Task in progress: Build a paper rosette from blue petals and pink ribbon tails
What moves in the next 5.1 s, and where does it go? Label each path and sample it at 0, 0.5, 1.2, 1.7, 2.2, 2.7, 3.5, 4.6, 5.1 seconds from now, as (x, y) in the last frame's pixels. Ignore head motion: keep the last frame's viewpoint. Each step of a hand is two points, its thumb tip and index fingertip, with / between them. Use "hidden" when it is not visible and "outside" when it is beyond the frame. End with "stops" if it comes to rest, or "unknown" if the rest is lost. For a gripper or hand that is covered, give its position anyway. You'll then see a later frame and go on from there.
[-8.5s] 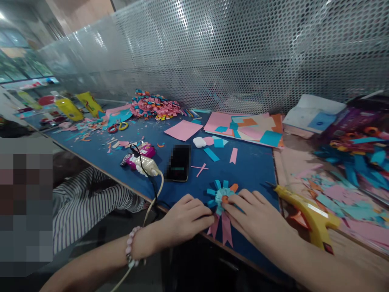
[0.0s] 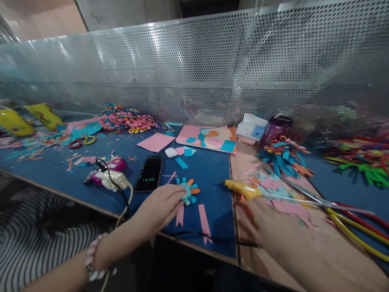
pink notched ribbon tail: (205, 223) (201, 217) (199, 214) stops
left hand: (184, 205)/(190, 195) (186, 197)/(188, 196) (192, 198)/(195, 195) (193, 200)/(195, 196) (194, 202)/(195, 200) (192, 201)/(197, 197) (191, 205)/(200, 197) (180, 220)/(203, 196) (182, 165)/(180, 160)
right hand: (241, 210)/(247, 216) (209, 236)/(204, 225) (209, 221)/(203, 216) (208, 219)/(203, 215) (208, 218)/(205, 216) (215, 228)/(206, 224) (216, 236)/(206, 234) (225, 235)/(204, 228) (224, 238)/(204, 233)

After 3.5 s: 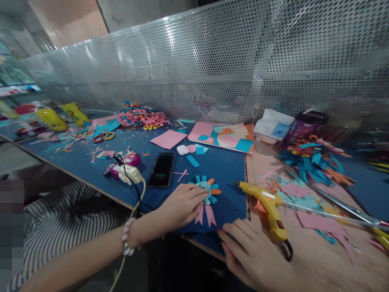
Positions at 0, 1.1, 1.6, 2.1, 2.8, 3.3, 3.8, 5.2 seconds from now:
thin pink paper strip: (181, 174) (181, 174) (181, 174) (180, 174) (203, 197) (203, 219) (202, 220) (226, 210)
left hand: (202, 205)/(211, 197) (191, 226)/(217, 201) (193, 163)/(192, 158) (180, 172)/(178, 174) (195, 188)/(201, 190) (201, 213)/(206, 213) (199, 215)/(205, 209) (220, 205)/(216, 207)
right hand: (228, 241)/(217, 237) (238, 243)/(215, 232) (236, 245)/(215, 236) (232, 245)/(214, 237) (210, 193)/(208, 196) (208, 218)/(212, 221) (207, 214)/(210, 218) (224, 201)/(225, 207)

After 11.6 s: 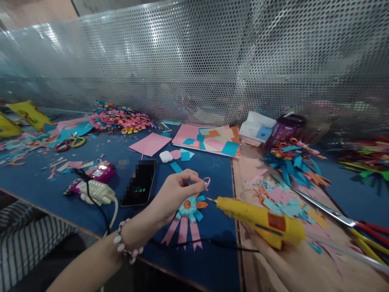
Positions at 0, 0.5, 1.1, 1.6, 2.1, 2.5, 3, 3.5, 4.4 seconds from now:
yellow hot glue gun: (263, 221) (263, 208) (285, 276) stops
thin pink paper strip: (207, 182) (205, 179) (218, 213) (210, 222) (202, 221) (201, 221) (201, 222) (204, 224) (208, 229)
left hand: (206, 184)/(202, 189) (204, 180)/(200, 185) (219, 219)/(212, 220) (207, 222)/(201, 228) (202, 222)/(196, 229) (202, 223)/(195, 230) (201, 226)/(194, 231) (204, 233)/(201, 230) (209, 232)/(202, 232)
right hand: (249, 225)/(247, 224) (253, 209)/(279, 236) (223, 214)/(220, 215) (215, 220)/(217, 228) (210, 224)/(209, 228) (210, 225)/(209, 229) (209, 225)/(208, 231) (211, 228)/(210, 232) (216, 233)/(216, 241)

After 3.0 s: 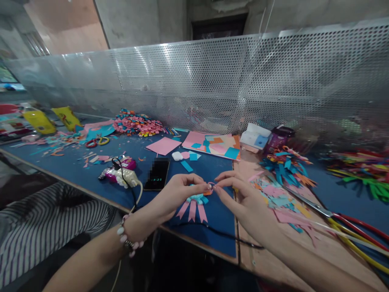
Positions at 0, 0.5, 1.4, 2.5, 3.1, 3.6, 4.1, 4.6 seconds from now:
thin pink paper strip: (211, 186) (213, 187) (215, 190) (215, 196) (214, 197) (207, 185) (205, 193) (207, 200)
left hand: (211, 187)/(206, 192) (213, 191)/(210, 193) (216, 192)/(211, 195) (215, 199)/(213, 200) (215, 199)/(212, 200) (209, 188)/(205, 190) (208, 194)/(204, 195) (206, 206)/(207, 205)
right hand: (216, 186)/(215, 191) (217, 188)/(216, 192) (221, 191)/(220, 196) (221, 196)/(221, 203) (227, 198)/(221, 194) unknown

